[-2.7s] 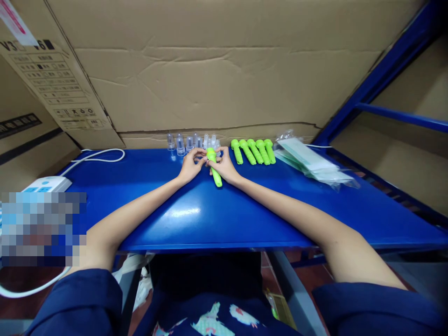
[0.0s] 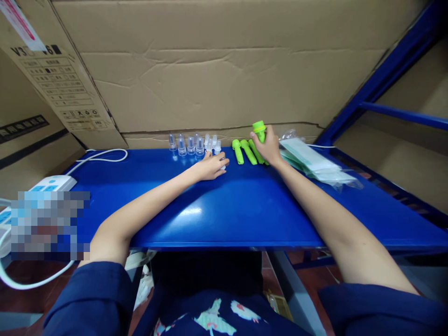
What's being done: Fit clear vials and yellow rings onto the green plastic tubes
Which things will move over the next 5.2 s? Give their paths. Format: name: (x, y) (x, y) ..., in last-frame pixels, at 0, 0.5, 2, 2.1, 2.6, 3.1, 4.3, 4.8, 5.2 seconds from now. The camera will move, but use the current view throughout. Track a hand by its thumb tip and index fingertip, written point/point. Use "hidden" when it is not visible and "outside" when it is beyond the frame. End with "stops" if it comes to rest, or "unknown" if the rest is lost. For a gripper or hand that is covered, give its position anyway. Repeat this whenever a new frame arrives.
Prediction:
green plastic tube: (262, 136) (238, 142) (219, 158) (219, 158) (220, 160) (220, 160) (222, 165) (223, 164) (221, 161)
small translucent white vial: (223, 167) (195, 150) (197, 156) (197, 156) (197, 155) (197, 157) (204, 160) (203, 162) (200, 157)
left hand: (223, 170)/(226, 167) (197, 152)/(198, 148) (205, 158)/(202, 154) (205, 158)/(202, 154) (206, 158)/(202, 154) (206, 158)/(203, 154) (213, 159)/(210, 158) (215, 166)/(212, 159) (210, 159)/(201, 152)
right hand: (249, 133)/(257, 131) (236, 147)/(237, 132) (217, 163)/(214, 153) (216, 163)/(214, 153) (217, 163)/(209, 154) (217, 163)/(210, 154) (212, 168)/(213, 156) (210, 169)/(215, 150) (211, 167)/(214, 151)

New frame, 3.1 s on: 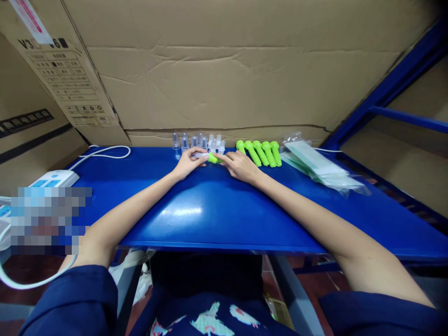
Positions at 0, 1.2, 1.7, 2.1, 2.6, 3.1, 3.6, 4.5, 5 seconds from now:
green plastic tube: (224, 161) (226, 165) (226, 165) (225, 161) (222, 165) (221, 183) (219, 183) (231, 162) (232, 160)
small translucent white vial: (202, 156) (208, 160) (207, 162) (205, 156) (205, 158) (201, 161) (204, 159) (227, 146) (228, 144)
left hand: (210, 157)/(207, 154) (217, 159)/(214, 158) (219, 166)/(216, 159) (214, 159)/(205, 151) (217, 161)/(202, 150) (209, 162)/(198, 150) (202, 151)/(197, 147) (200, 151)/(201, 150) (217, 148)/(220, 139)
right hand: (222, 163)/(214, 154) (216, 168)/(217, 155) (214, 168)/(220, 150) (214, 167)/(218, 150) (214, 169)/(206, 157) (210, 170)/(203, 160) (209, 169)/(205, 160) (227, 151)/(226, 145) (246, 146)/(245, 141)

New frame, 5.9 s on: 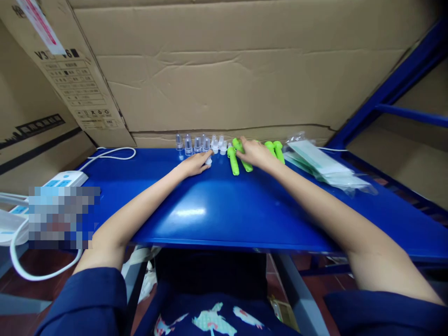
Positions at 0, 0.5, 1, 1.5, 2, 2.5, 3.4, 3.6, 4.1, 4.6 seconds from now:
green plastic tube: (242, 155) (229, 160) (227, 159) (227, 159) (226, 160) (226, 160) (225, 163) (224, 164) (222, 165) (217, 167)
small translucent white vial: (209, 161) (206, 164) (197, 150) (199, 153) (202, 156) (203, 158) (204, 160) (203, 160) (203, 159) (200, 158)
left hand: (209, 166)/(213, 156) (208, 168)/(209, 157) (205, 151)/(197, 148) (207, 155)/(201, 149) (210, 161)/(204, 153) (212, 163)/(206, 155) (216, 168)/(210, 156) (217, 168)/(210, 157) (215, 166)/(205, 153) (211, 164)/(198, 147)
right hand: (238, 151)/(239, 139) (226, 163)/(223, 148) (228, 161)/(221, 149) (229, 161)/(224, 152) (226, 163)/(222, 155) (226, 163)/(222, 156) (223, 166)/(220, 158) (222, 167)/(219, 159) (215, 168)/(211, 154) (210, 168)/(202, 163)

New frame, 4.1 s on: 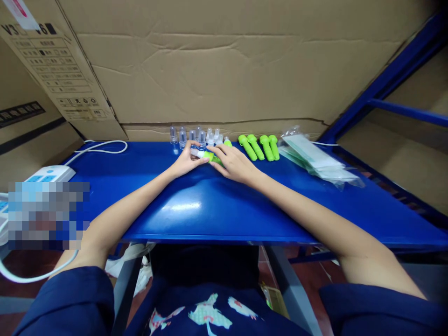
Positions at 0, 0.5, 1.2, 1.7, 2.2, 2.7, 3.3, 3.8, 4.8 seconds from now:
green plastic tube: (218, 160) (213, 161) (243, 157) (236, 155) stops
small translucent white vial: (198, 153) (195, 152) (236, 135) (233, 138) stops
small translucent white vial: hidden hidden (218, 143) (218, 143) (218, 143) (218, 143) (218, 143) (218, 147) (218, 156)
left hand: (211, 160)/(200, 147) (207, 158)/(194, 141) (198, 146)/(194, 145) (200, 145)/(200, 149) (203, 149)/(202, 154) (205, 165)/(206, 167) (208, 153)/(209, 154) (220, 139)/(220, 135) (221, 159)/(221, 148)
right hand: (211, 163)/(207, 148) (205, 162)/(197, 157) (234, 145)/(236, 137) (233, 143)/(238, 144) (230, 141)/(236, 143) (245, 143)/(245, 139) (242, 147)/(242, 134) (242, 148)/(243, 134) (244, 139)/(245, 128)

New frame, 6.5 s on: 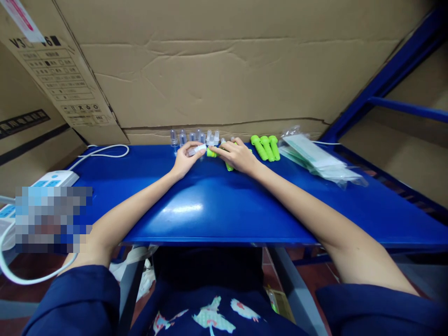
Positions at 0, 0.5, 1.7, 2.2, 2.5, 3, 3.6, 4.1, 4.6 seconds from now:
green plastic tube: (223, 153) (224, 151) (232, 149) (232, 148) (232, 149) stops
small translucent white vial: (198, 149) (201, 152) (209, 148) stops
left hand: (207, 150)/(203, 146) (209, 154)/(207, 149) (218, 147)/(218, 145) (218, 147)/(219, 146) (218, 148)/(219, 146) (219, 148)/(220, 146) (218, 148)/(219, 146) (220, 147)/(218, 150) (221, 147)/(219, 151)
right hand: (218, 154)/(209, 149) (220, 153)/(210, 148) (217, 154)/(216, 142) stops

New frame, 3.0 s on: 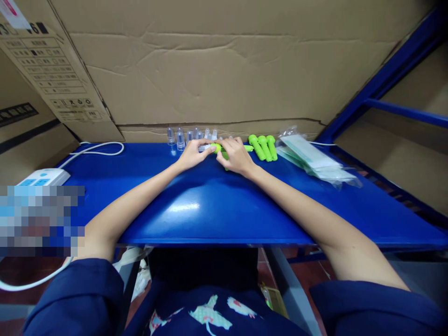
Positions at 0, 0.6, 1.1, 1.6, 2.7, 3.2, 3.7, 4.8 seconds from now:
green plastic tube: (230, 148) (229, 149) (230, 150) (229, 151) (221, 159) (246, 148) (244, 156) (242, 155)
small translucent white vial: (207, 147) (206, 147) (206, 148) (206, 148) (205, 148) (240, 123) (239, 139) (237, 138)
left hand: (217, 147)/(217, 145) (216, 147)/(217, 145) (217, 146)/(216, 149) (218, 146)/(216, 150) (197, 125)/(209, 127) (197, 120)/(208, 131) (198, 123)/(209, 135) (208, 142)/(213, 131)
right hand: (217, 152)/(213, 143) (218, 149)/(213, 144) (216, 156)/(212, 142) (217, 156)/(213, 143) (209, 159)/(201, 148) (235, 134)/(241, 125) (236, 142)/(237, 139) (264, 135)/(262, 130)

